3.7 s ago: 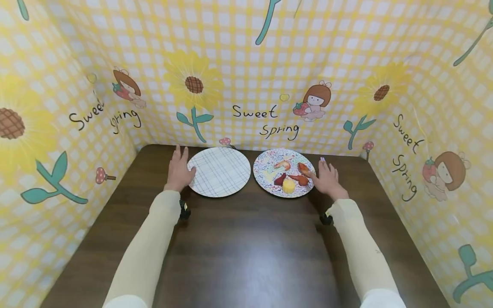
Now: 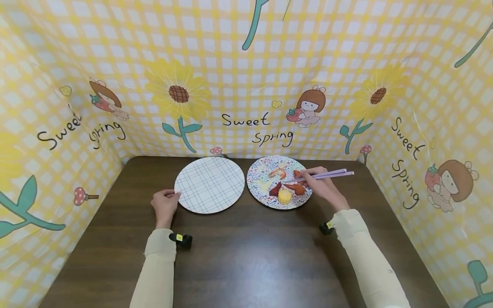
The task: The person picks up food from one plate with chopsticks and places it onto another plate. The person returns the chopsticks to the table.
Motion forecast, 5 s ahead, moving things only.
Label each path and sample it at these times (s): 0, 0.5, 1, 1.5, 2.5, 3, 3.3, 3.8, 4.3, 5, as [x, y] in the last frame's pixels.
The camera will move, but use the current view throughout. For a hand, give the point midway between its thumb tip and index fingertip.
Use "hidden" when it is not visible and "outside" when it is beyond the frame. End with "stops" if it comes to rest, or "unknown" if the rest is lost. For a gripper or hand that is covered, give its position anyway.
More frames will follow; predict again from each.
pair of lilac chopsticks: [321, 176] [310, 177] [303, 177] [300, 182] [299, 189] [296, 191] [294, 192] [294, 192] [293, 192] [289, 192]
dark red meat piece: [275, 190] [275, 190] [275, 191] [274, 190] [272, 182] [272, 181] [272, 180] [272, 178] [270, 177] [266, 177]
right hand: [291, 175] [282, 176] [282, 178] [278, 182] [277, 184] [275, 186] [274, 186] [273, 185] [270, 180] [265, 180]

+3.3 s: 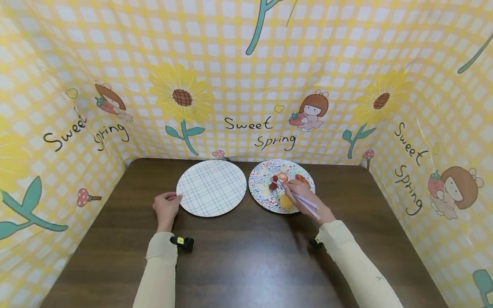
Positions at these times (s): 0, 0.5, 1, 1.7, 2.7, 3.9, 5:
pair of lilac chopsticks: [296, 196] [296, 196] [295, 197] [291, 197] [268, 193] [260, 187] [289, 182]
dark red meat piece: [273, 184] [274, 182] [272, 181] [268, 181] [241, 183] [236, 187] [239, 190]
right hand: [276, 190] [275, 189] [271, 184] [267, 184] [244, 187] [242, 187] [264, 176]

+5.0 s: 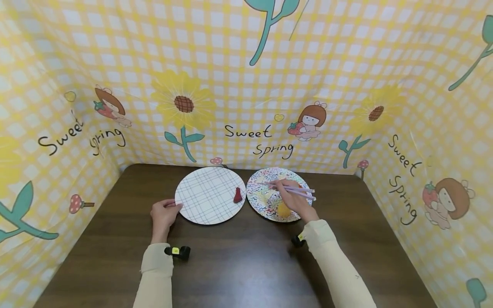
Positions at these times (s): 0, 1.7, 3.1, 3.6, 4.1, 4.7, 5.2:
pair of lilac chopsticks: [288, 189] [300, 175] [305, 176] [296, 179] [298, 190] [297, 191] hidden
right hand: [263, 183] [279, 175] [283, 176] [274, 180] [278, 186] [278, 190] unknown

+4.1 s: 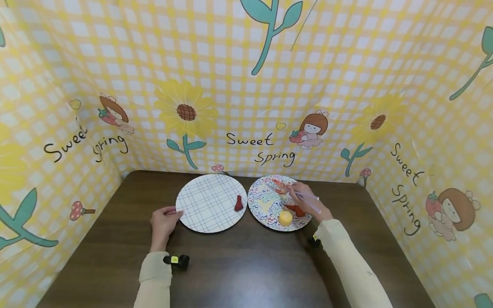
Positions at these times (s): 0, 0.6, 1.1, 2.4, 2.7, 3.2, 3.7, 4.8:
pair of lilac chopsticks: [300, 198] [299, 199] hidden [306, 182] [301, 186] [297, 190] [296, 196] [293, 202]
orange and white shrimp: [281, 187] [279, 189] hidden [281, 190] [281, 189] [278, 188] [279, 183] [272, 182]

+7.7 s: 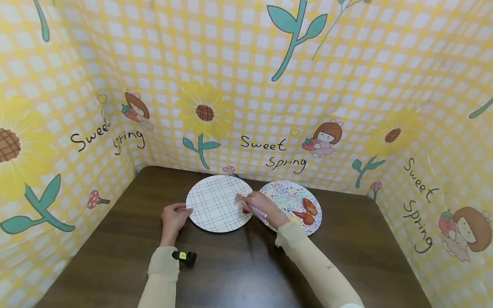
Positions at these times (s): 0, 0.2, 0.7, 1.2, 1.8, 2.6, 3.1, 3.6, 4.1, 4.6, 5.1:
pair of lilac chopsticks: [256, 210] [254, 208] [261, 203] [283, 200] [313, 211] [323, 234] [321, 235] [318, 235] [315, 236] [321, 234] [321, 236]
right hand: [232, 201] [235, 202] [239, 200] [259, 198] [286, 206] [298, 225] stops

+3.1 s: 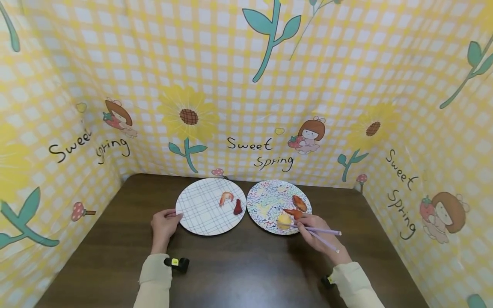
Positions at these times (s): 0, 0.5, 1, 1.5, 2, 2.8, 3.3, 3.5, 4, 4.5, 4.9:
pair of lilac chopsticks: [310, 230] [308, 231] [305, 231] [310, 229] [311, 232] [303, 235] [302, 236] [302, 236] [304, 235] stops

